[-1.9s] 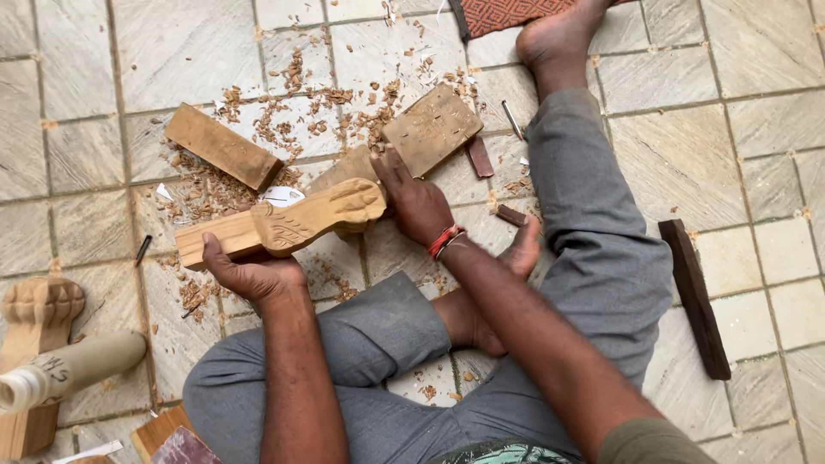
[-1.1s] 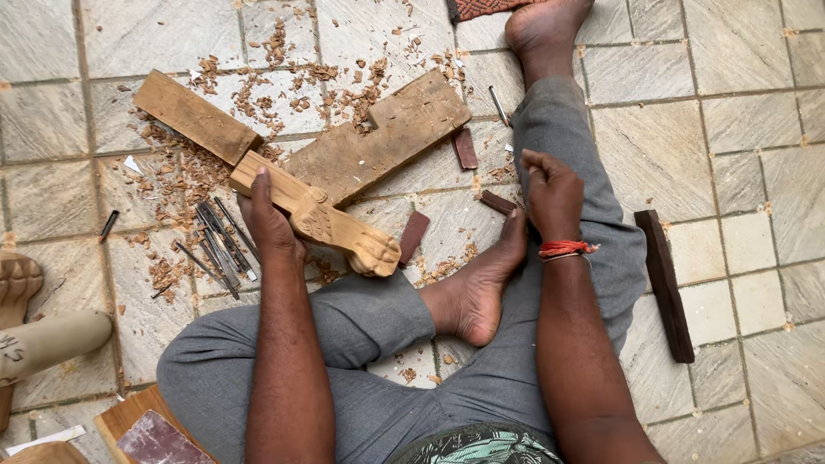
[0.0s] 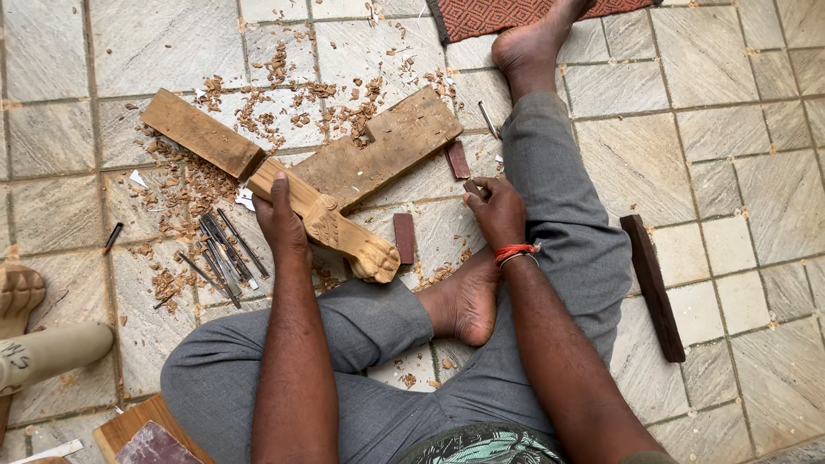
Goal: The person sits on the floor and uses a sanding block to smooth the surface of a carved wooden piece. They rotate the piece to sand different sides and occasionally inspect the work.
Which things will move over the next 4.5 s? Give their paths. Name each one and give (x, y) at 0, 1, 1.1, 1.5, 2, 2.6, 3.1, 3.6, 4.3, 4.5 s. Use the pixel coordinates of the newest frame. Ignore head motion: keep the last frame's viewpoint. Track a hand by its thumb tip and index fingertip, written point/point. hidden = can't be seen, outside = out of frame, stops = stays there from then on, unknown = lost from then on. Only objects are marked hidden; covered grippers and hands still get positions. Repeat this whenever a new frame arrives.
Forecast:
carved wooden paw-foot leg: (325, 222) (338, 212) (337, 210) (332, 209) (342, 212) (346, 217) (349, 219) (340, 209) stops
flat maroon sandpaper piece: (404, 238) (393, 247) (387, 240) (376, 235) (392, 246) (395, 250) (403, 249) (408, 234) (368, 239) (367, 240)
small rolled brown sandpaper piece: (476, 189) (465, 220) stops
left hand: (281, 178)/(268, 174) (322, 168)/(297, 159) (322, 168)/(299, 158) (318, 168)/(299, 159) (323, 168)/(300, 158) (324, 171)/(303, 163) (327, 171)/(301, 173) (342, 173)/(260, 150) (334, 168)/(278, 153) (333, 167)/(279, 154)
right hand: (466, 197)/(477, 184) (397, 245)/(396, 240) (392, 246)/(400, 232) (381, 244)/(392, 236) (385, 244)/(394, 239) (384, 247)/(394, 240) (405, 248)/(408, 240) (409, 242)/(413, 225) (374, 248)/(378, 237) (374, 252)/(383, 240)

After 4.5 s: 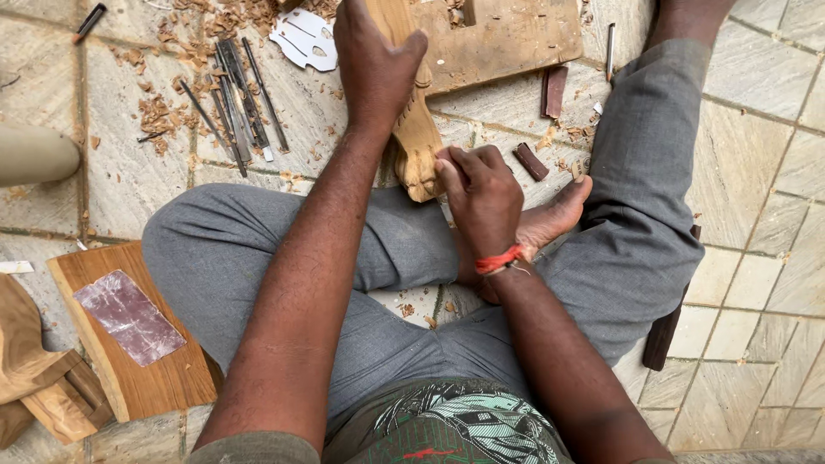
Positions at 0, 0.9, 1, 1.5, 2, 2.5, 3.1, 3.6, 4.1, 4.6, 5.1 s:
flat maroon sandpaper piece: (443, 156) (445, 149) (449, 158) (462, 157) (462, 137) (475, 163) (465, 151) (460, 133) (464, 140) (481, 142) (474, 150)
right hand: (445, 172)/(457, 161) (445, 165)/(458, 153) (452, 159)/(462, 145) (461, 158)/(465, 153) (467, 142)/(469, 136) (477, 168)/(486, 150) (470, 159)/(462, 150) (471, 141)/(472, 121) (466, 140)/(460, 130) (492, 149)/(483, 141) (470, 164)/(474, 154)

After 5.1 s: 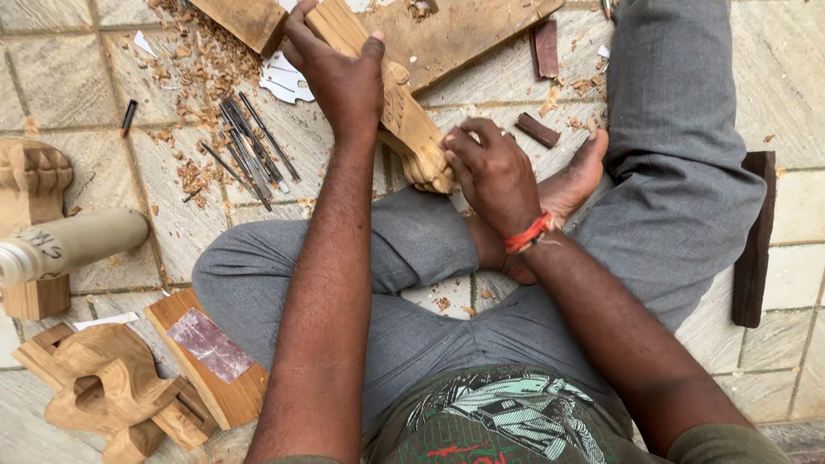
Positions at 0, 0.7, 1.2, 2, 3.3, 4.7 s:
right hand: (449, 157)/(452, 147) (447, 153)/(447, 146) (445, 154)/(449, 149) (447, 152)/(449, 141) (451, 153)/(455, 150) (456, 149)/(465, 119)

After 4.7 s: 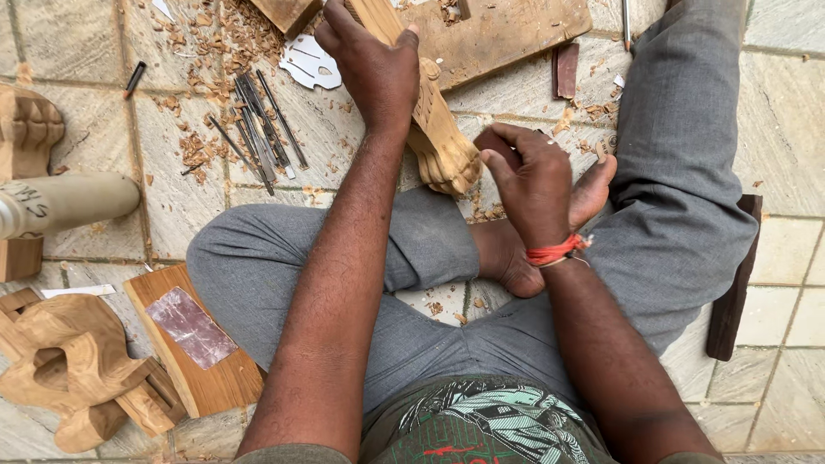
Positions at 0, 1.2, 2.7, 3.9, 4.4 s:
flat maroon sandpaper piece: (487, 140) (446, 154) (445, 159) (457, 151) (463, 151)
right hand: (481, 152)/(494, 124) (482, 180)/(447, 154) (483, 181)/(453, 158) (456, 172)/(461, 154) (458, 171)/(458, 154)

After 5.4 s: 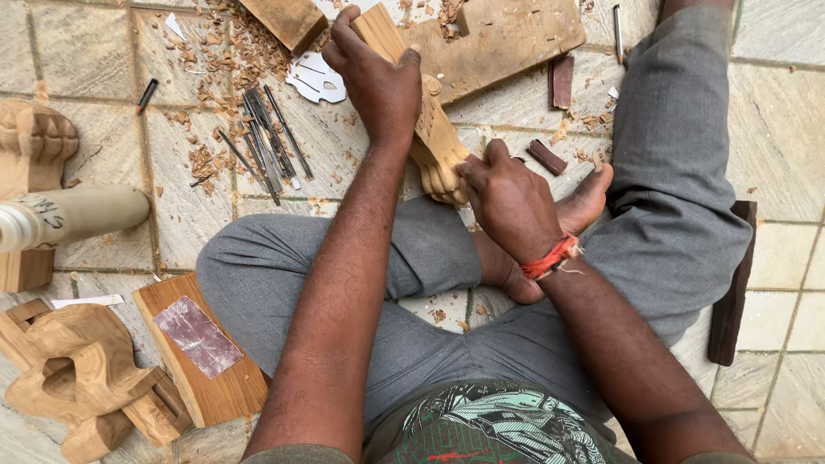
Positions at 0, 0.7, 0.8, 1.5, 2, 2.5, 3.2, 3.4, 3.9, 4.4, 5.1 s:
carved wooden paw-foot leg: (427, 110) (429, 107) (425, 111) (429, 109) (421, 104) (429, 108) (423, 104) (423, 101) (416, 97) (401, 139) (450, 165)
flat maroon sandpaper piece: (468, 164) (470, 154) (462, 159) (471, 164) (462, 150) (476, 166) (468, 160) (477, 166) (485, 157) (511, 178) (542, 161)
left hand: (410, 49)/(346, 12) (409, 48)/(347, 12) (407, 50)/(347, 9) (410, 47)/(348, 7) (408, 45)/(347, 9) (412, 42)/(351, 2) (408, 42)/(347, 3) (406, 41)/outside (404, 42)/outside (354, 110)/(305, 120) (460, 202)/(447, 141)
right hand: (458, 183)/(458, 168) (464, 183)/(461, 169) (465, 182)/(459, 168) (477, 185)/(463, 170) (462, 180)/(458, 163) (475, 192)/(471, 160) (487, 199)/(462, 164) (486, 199)/(467, 161) (485, 181)/(491, 147) (516, 179)/(512, 175) (548, 163)/(539, 153)

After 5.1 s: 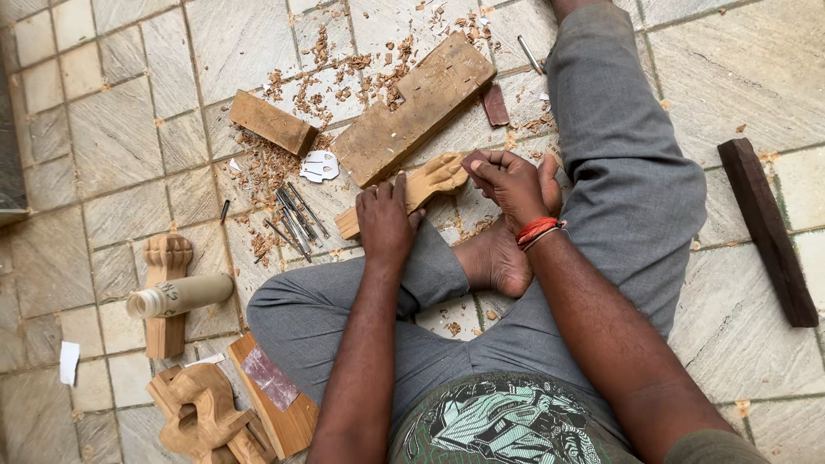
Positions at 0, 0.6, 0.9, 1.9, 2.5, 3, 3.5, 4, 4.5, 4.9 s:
carved wooden paw-foot leg: (409, 192) (433, 191) (443, 196) (446, 189) stops
flat maroon sandpaper piece: (474, 165) (466, 168) (448, 166) (447, 160) (450, 162) (434, 158) (436, 161) stops
left hand: (429, 219)/(399, 174) (450, 208)/(418, 211) (453, 204)/(424, 179) stops
right hand: (476, 164)/(473, 160) (465, 171)/(467, 159) (449, 168)/(449, 156) (451, 165)/(456, 158) (450, 165)/(451, 158) (439, 171)/(438, 163) stops

